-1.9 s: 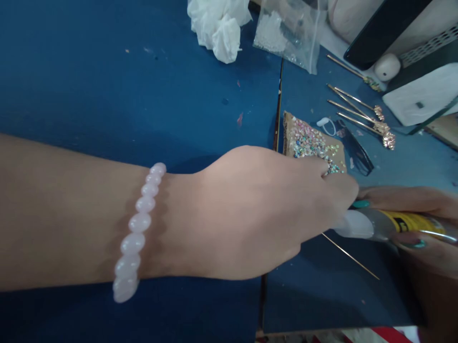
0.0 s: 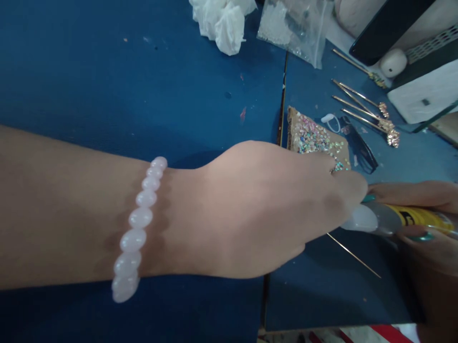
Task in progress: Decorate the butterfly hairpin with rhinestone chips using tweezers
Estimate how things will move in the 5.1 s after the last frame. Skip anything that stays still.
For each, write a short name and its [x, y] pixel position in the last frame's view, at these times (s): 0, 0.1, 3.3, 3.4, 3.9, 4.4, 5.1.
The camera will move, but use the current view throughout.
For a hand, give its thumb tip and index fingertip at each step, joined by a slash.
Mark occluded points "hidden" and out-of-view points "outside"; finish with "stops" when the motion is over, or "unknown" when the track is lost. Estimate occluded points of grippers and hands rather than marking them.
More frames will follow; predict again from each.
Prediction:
glue bottle with yellow label: [391, 219] [391, 219] hidden hidden [416, 215] outside hidden
pink and gold butterfly hairpin: [336, 240] [336, 240] [336, 239] [336, 240] [336, 238] [346, 241] [357, 248]
left hand: [292, 218]/[300, 216] [291, 217]/[298, 216] [294, 219]/[302, 216] [294, 218]/[301, 215] [293, 217]/[316, 213] [296, 218]/[316, 211] [329, 221]/[358, 204]

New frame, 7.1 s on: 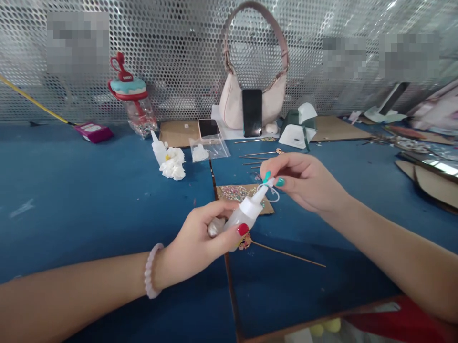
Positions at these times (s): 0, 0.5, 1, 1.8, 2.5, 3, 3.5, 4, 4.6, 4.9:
glue bottle with yellow label: [242, 217] [243, 218] [243, 217] [242, 224] [238, 216] [240, 210] [247, 194] [251, 141] [241, 141] [241, 141]
small white cap with loop: [271, 187] [273, 191] [276, 195] [274, 205] [265, 199] [272, 184] [282, 166] [261, 125] [253, 125] [253, 125]
small white tissue wad: [216, 227] [217, 228] [215, 227] [216, 235] [216, 229] [216, 223] [215, 217] [220, 223] [219, 216] [223, 214]
left hand: [250, 225]/[251, 217] [251, 227]/[256, 218] [251, 224]/[255, 227] [249, 229]/[250, 239] [247, 222]/[252, 231] [247, 223]/[248, 206] [245, 220]/[234, 194] [244, 224]/[243, 199] [232, 220]/[236, 200] [229, 246]/[238, 208]
right hand: [271, 182]/[268, 180] [270, 186]/[269, 184] [273, 190]/[273, 189] [272, 201]/[276, 204] [263, 194]/[268, 196] [275, 210]/[255, 161] [253, 201]/[253, 145] [248, 143]/[255, 119] [255, 177]/[247, 150] [249, 259]/[231, 239]

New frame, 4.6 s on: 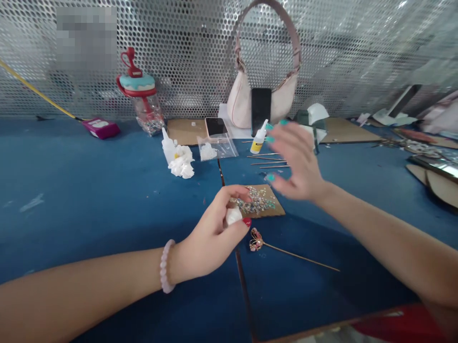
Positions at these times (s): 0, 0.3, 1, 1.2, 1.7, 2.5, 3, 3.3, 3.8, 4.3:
small white tissue wad: [233, 216] [238, 214] [243, 222] [244, 223] [247, 226] [244, 219] [244, 218] [244, 219] [257, 272] hidden
dark metal tweezers: [272, 181] [272, 181] [272, 181] [272, 181] [272, 181] [272, 181] [272, 181] [272, 181] [281, 184] [281, 163]
left hand: [247, 221]/[251, 200] [244, 247]/[255, 208] [253, 236]/[257, 218] [257, 235]/[260, 216] [262, 236]/[262, 221] [259, 226]/[260, 213] [257, 226]/[259, 213] [259, 228]/[260, 214] [267, 273]/[285, 285] [279, 330]/[245, 325]
right hand: [270, 177]/[266, 149] [264, 261]/[245, 240] [268, 238]/[256, 239] [273, 237]/[253, 229] [281, 237]/[258, 234] [281, 236]/[255, 227] [281, 233]/[254, 225] [280, 230]/[256, 227] [276, 176]/[277, 177] [282, 168]/[283, 168]

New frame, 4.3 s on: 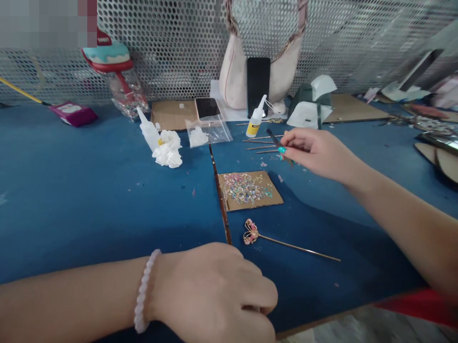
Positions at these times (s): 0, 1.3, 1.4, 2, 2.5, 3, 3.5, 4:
pink and gold butterfly hairpin: [286, 245] [274, 234] [278, 236] [276, 244] [264, 237] [263, 238] [261, 245] [260, 243]
dark metal tweezers: [279, 146] [316, 246] [321, 246] [325, 241] [315, 242] [320, 242] [319, 240] [314, 220]
left hand: [273, 334]/[236, 329] outside/[238, 331] outside/[239, 332] outside/[236, 329] [259, 330]/[251, 329] [267, 332]/[255, 327] [267, 335]/[260, 327] outside/[267, 326]
right hand: [280, 152]/[281, 152] [321, 273]/[314, 265] [330, 275]/[325, 271] [347, 282]/[339, 280] [365, 286]/[345, 287] [369, 293]/[345, 300] [420, 316]/[346, 310] [356, 269]/[337, 282]

